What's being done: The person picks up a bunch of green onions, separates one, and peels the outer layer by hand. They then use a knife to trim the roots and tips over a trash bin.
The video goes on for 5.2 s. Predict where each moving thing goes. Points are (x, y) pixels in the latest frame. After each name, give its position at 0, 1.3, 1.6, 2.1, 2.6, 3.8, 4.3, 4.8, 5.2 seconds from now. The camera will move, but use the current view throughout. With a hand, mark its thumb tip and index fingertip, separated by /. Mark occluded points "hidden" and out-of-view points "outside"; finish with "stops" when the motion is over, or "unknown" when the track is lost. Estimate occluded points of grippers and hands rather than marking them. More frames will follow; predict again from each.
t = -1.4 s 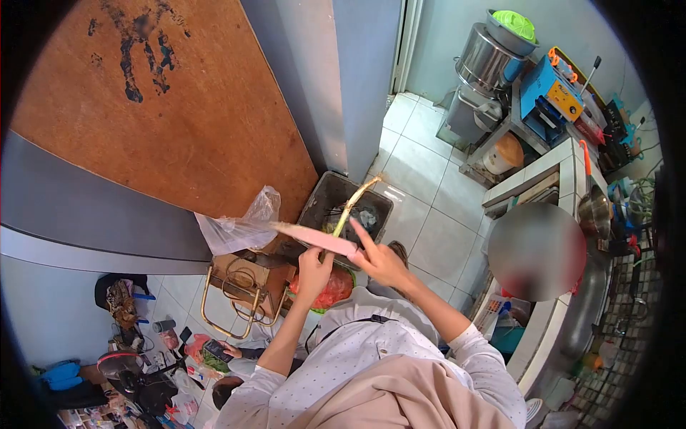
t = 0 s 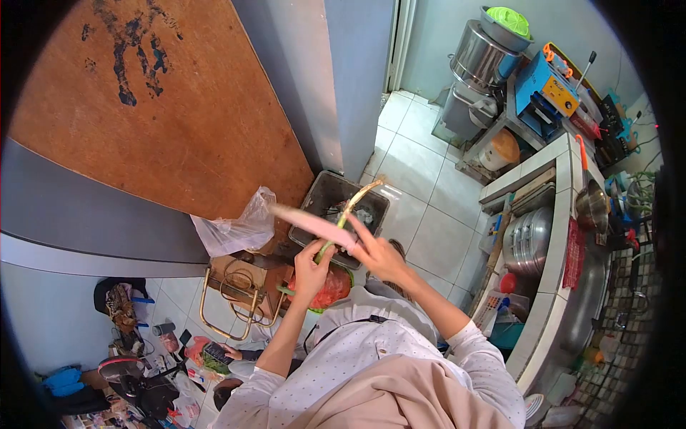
green onion: (329, 242) (330, 239) (335, 237) (331, 240) (334, 243) (333, 245) (318, 250) (324, 254) (315, 252)
pink knife: (319, 227) (333, 209) (338, 203) (332, 214) (331, 222) (355, 174) (352, 166) (358, 166) (361, 171)
left hand: (332, 248)/(329, 234) (328, 245)/(335, 238) (334, 246)/(336, 236) (336, 248)/(340, 234) (339, 245)/(343, 236) (331, 247)/(342, 245) (315, 253)/(326, 252) (320, 256)/(330, 255) (312, 254)/(321, 253)
right hand: (353, 248)/(354, 214) (361, 235)/(366, 202) (369, 230)/(374, 198) (362, 242)/(368, 206) (367, 246)/(371, 210) (379, 199)/(375, 182) (370, 186)/(368, 173) (374, 184)/(374, 173) (377, 187)/(375, 179)

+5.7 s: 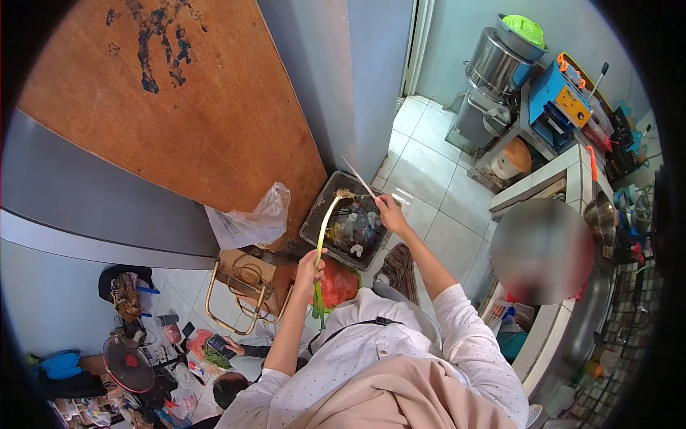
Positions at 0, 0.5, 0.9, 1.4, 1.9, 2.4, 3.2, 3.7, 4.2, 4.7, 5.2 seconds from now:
green onion: (318, 253) (327, 249) (335, 235) (334, 242) (333, 243) (328, 245) (329, 250) (329, 245) (332, 247) (330, 251) (328, 255)
pink knife: (364, 183) (369, 183) (341, 216) (330, 215) (342, 191) (355, 173) (374, 174) (337, 220) (332, 214) (359, 174) (367, 166)
left hand: (315, 251)/(325, 249) (324, 247)/(335, 247) (332, 235)/(340, 240) (333, 229)/(339, 240) (331, 230)/(336, 243) (329, 232)/(331, 246) (329, 238)/(338, 245) (332, 228)/(338, 235) (336, 233)/(340, 242) unknown
right hand: (378, 197)/(375, 200) (382, 199)/(380, 194) (362, 234)/(364, 208) (355, 234)/(354, 206) (367, 216)/(364, 198) (376, 202)/(374, 183) (388, 194)/(397, 172) (360, 236)/(366, 207) (360, 234)/(355, 214) (382, 199)/(380, 182) (384, 191)/(384, 175)

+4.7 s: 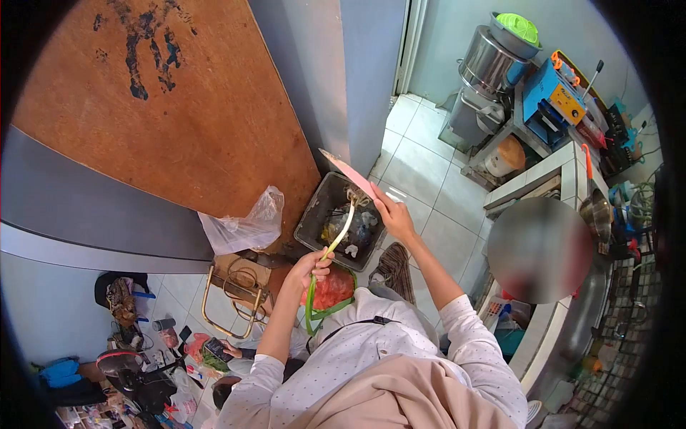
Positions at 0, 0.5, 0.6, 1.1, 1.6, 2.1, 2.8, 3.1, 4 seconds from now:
green onion: (326, 255) (324, 259) (323, 260) (318, 254) (316, 248) (324, 260) (327, 264) (326, 266) (326, 273)
pink knife: (354, 176) (361, 168) (362, 167) (367, 185) (322, 219) (325, 215) (326, 230) (324, 224) (327, 230)
right hand: (377, 201)/(375, 184) (379, 193)/(379, 177) (379, 193)/(379, 178) (380, 207)/(383, 189) (348, 237)/(351, 207) (353, 235)/(349, 211) (356, 245)/(355, 215) (352, 241)/(349, 214) (358, 246)/(355, 219)

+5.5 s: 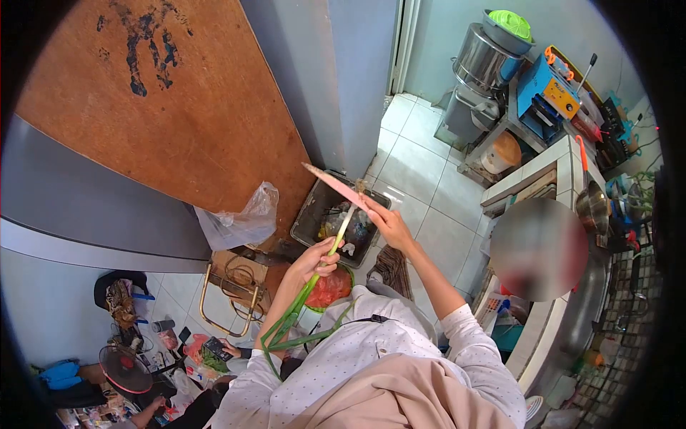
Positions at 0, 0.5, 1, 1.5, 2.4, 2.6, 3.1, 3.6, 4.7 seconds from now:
green onion: (316, 277) (314, 279) (316, 282) (316, 273) (323, 249) (328, 247) (323, 262) (326, 261) (325, 256)
pink knife: (343, 190) (362, 164) (367, 161) (368, 179) (334, 219) (336, 213) (342, 197) (339, 208) (334, 202)
left hand: (333, 240)/(342, 245) (331, 244)/(339, 253) (334, 248)/(341, 257) (319, 237)/(330, 240) (327, 232)/(335, 235) (331, 237)/(340, 240) (329, 236)/(336, 247) (336, 225)/(341, 227) (344, 223)/(345, 233)
right hand: (371, 214)/(365, 196) (384, 190)/(380, 175) (387, 188)/(385, 173) (385, 202)/(391, 182) (359, 235)/(356, 227) (359, 231)/(355, 222) (370, 222)/(358, 214) (366, 231)/(358, 217) (361, 228)/(354, 238)

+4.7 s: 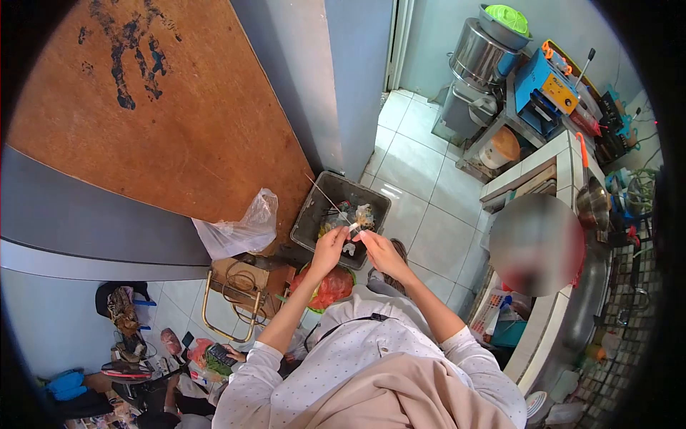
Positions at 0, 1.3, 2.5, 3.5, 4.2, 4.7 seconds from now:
green onion: (327, 263) (323, 275) (323, 277) (325, 276) (330, 268) (406, 255)
pink knife: (336, 208) (350, 204) (338, 215) (332, 206) (361, 199) (432, 241)
left hand: (345, 229)/(346, 238) (359, 234)/(357, 233) (352, 229)/(353, 238) (356, 227)/(354, 241) (319, 211)/(333, 220) (405, 197)/(398, 208)
right hand: (364, 234)/(356, 244) (375, 234)/(366, 231) (370, 239)/(360, 226) (366, 230)/(359, 223) (362, 232)/(363, 239) (404, 287)/(406, 276)

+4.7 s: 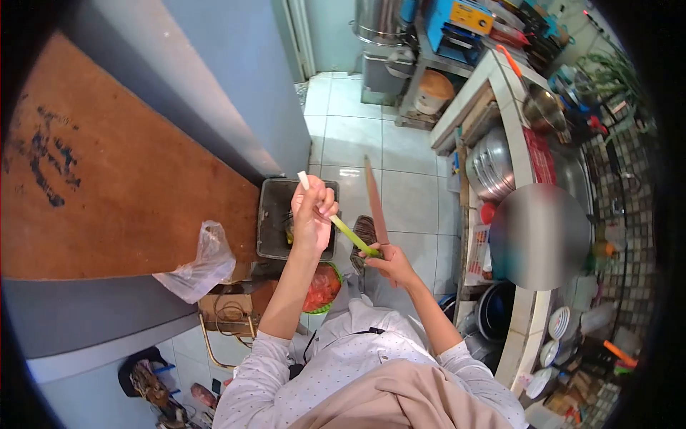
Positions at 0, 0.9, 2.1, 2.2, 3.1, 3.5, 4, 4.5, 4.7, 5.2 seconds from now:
green onion: (348, 233) (488, 232) (415, 238) (395, 245) (334, 252) (339, 255) (330, 259) (334, 258) (336, 285) (327, 265)
pink knife: (376, 208) (478, 202) (495, 175) (480, 169) (347, 242) (327, 233) (319, 242) (317, 274) (320, 280) (313, 261)
left hand: (314, 180)/(314, 193) (484, 258)/(478, 248) (406, 258)/(400, 267) (386, 262)/(389, 264) (336, 254)/(343, 251) (342, 255)/(349, 259) (336, 256)/(343, 260) (330, 260)/(336, 263) (330, 262)/(335, 267) (330, 266)/(331, 253)
right hand: (366, 263)/(365, 252) (496, 238)/(494, 229) (472, 190)/(462, 184) (449, 192)/(440, 188) (390, 238)/(365, 239) (365, 252)/(348, 233) (361, 258)/(343, 247) (355, 272)/(341, 253) (358, 277)/(341, 256) (351, 272)/(339, 257)

